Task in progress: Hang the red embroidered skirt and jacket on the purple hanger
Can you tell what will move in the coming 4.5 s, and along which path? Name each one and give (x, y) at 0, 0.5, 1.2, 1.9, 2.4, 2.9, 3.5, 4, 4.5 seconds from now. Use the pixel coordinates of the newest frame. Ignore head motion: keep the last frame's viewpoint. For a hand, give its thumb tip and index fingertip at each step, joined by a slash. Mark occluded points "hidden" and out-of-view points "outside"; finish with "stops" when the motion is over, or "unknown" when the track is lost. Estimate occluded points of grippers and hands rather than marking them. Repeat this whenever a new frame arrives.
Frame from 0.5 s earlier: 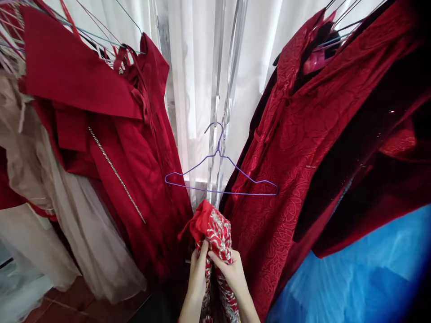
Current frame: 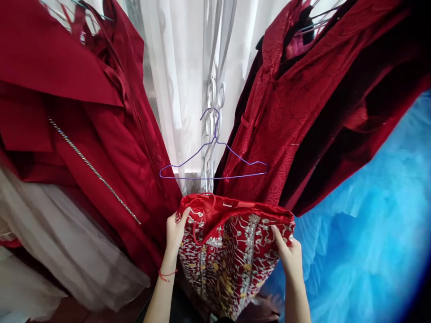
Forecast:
red embroidered skirt: (230, 249) (221, 230) (204, 217) (214, 250) (220, 235) (209, 230) (203, 218) (204, 209) (209, 211)
left hand: (190, 208)/(189, 216) (189, 196)/(190, 194) (183, 181)/(182, 190) (196, 234)/(190, 221) (182, 206)/(183, 208) (169, 181)/(172, 185) (158, 175)/(161, 176) (164, 164)/(162, 167) (188, 168)/(187, 166)

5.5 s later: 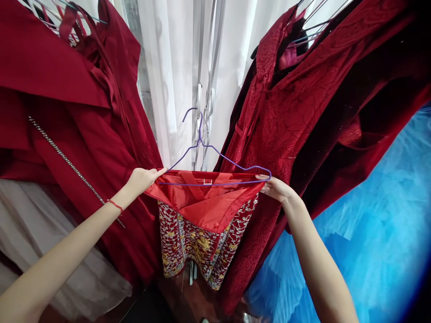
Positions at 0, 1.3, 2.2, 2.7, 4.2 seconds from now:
red embroidered skirt: (203, 224) (209, 228) (205, 226) (195, 225) (192, 229)
left hand: (153, 174)/(164, 169) (154, 177)/(166, 172) (150, 178)/(168, 171) (152, 175)/(154, 162) (141, 159)/(140, 154)
right hand: (256, 175)/(263, 178) (258, 168)/(254, 175) (257, 158)/(257, 161) (232, 165)/(234, 160) (232, 180)/(220, 166)

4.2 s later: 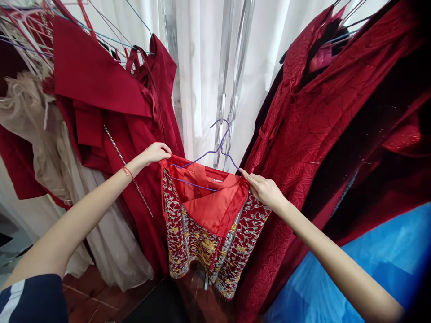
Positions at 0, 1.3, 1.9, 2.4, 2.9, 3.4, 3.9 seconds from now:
red embroidered skirt: (209, 223) (211, 219) (211, 217) (208, 215) (205, 212) (207, 217) (210, 221)
left hand: (171, 157)/(170, 154) (180, 171)/(168, 168) (173, 161)/(167, 163) (166, 172)/(161, 175) (162, 164)/(160, 161) (185, 161)/(184, 157) (175, 161)/(167, 168)
right hand: (251, 183)/(239, 168) (249, 183)/(241, 169) (250, 181)/(243, 175) (248, 181)/(241, 174) (248, 182)/(241, 175) (251, 184)/(245, 178) (252, 183)/(250, 181)

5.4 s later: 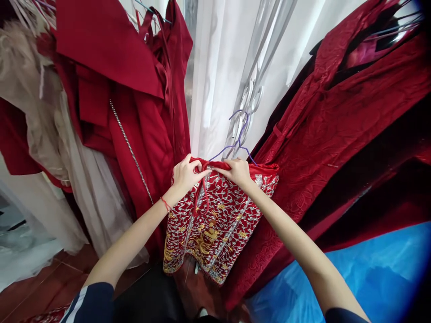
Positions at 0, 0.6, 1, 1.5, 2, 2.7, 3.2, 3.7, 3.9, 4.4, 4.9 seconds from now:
red embroidered skirt: (215, 215) (220, 215) (216, 215) (211, 218) (211, 221) (222, 212) (222, 211) (219, 208) (215, 207) (211, 209) (199, 217)
left hand: (211, 170)/(200, 171) (212, 165)/(202, 172) (209, 168)/(205, 163) (213, 167)/(206, 167) (215, 162)/(204, 168) (216, 162)/(205, 170) (202, 153)/(196, 153) (195, 226)/(192, 221) (191, 222)/(193, 218) stops
right hand: (215, 166)/(225, 169) (198, 201)/(204, 202) (210, 202)/(208, 209) (209, 108)/(210, 121) (199, 152)/(199, 159) (197, 208)/(198, 215) (195, 212)/(196, 217) (194, 215)/(195, 218) (191, 216)/(192, 219) (191, 208)/(191, 211) (199, 166)/(200, 172)

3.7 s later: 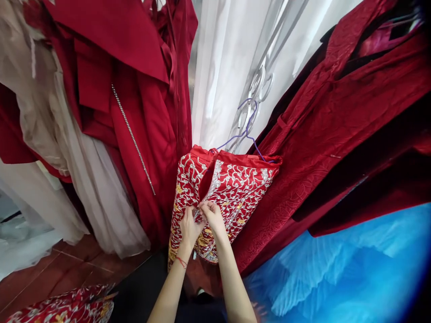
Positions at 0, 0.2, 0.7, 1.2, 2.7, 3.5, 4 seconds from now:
red embroidered skirt: (224, 197) (220, 197) (216, 199) (206, 206) (242, 190) (226, 197) (224, 193)
purple wire hanger: (245, 139) (245, 139) (245, 139) (245, 139) (243, 132) (241, 138) (239, 132)
left hand: (200, 215)/(196, 211) (196, 211)/(197, 207) (199, 209)/(198, 205) (198, 210)/(200, 207) (189, 140)/(185, 153) (182, 149)/(183, 150) (179, 145)/(181, 152)
right hand: (200, 204)/(201, 207) (198, 205)/(198, 208) (198, 197)/(198, 200) (208, 155)/(208, 161) (288, 156)/(282, 156) (285, 171)/(278, 178) (283, 160)/(279, 162)

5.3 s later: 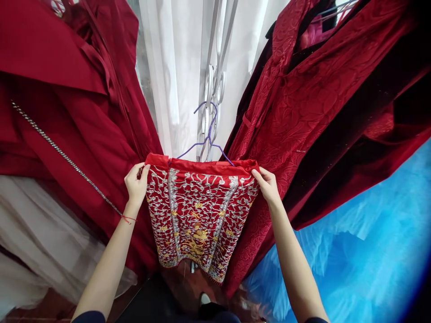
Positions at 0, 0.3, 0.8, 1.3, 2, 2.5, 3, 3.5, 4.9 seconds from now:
red embroidered skirt: (198, 214) (196, 212) (200, 216) (201, 219) (204, 216) (207, 218) (192, 232) (185, 238) (204, 216)
left hand: (148, 167)/(148, 166) (144, 162)/(147, 168) (153, 155)/(159, 167) (180, 156)/(180, 156) (165, 212)/(153, 199) (176, 230)/(178, 225) (138, 210)/(142, 201) (171, 179)/(170, 182) (171, 184)/(170, 183)
right hand: (253, 171)/(248, 171) (253, 172)/(247, 175) (254, 170)/(250, 172) (254, 173)/(251, 173) (248, 190)/(254, 184) (166, 179)/(167, 182) (165, 189)/(167, 199) (168, 184)/(172, 194) (169, 206)/(165, 203)

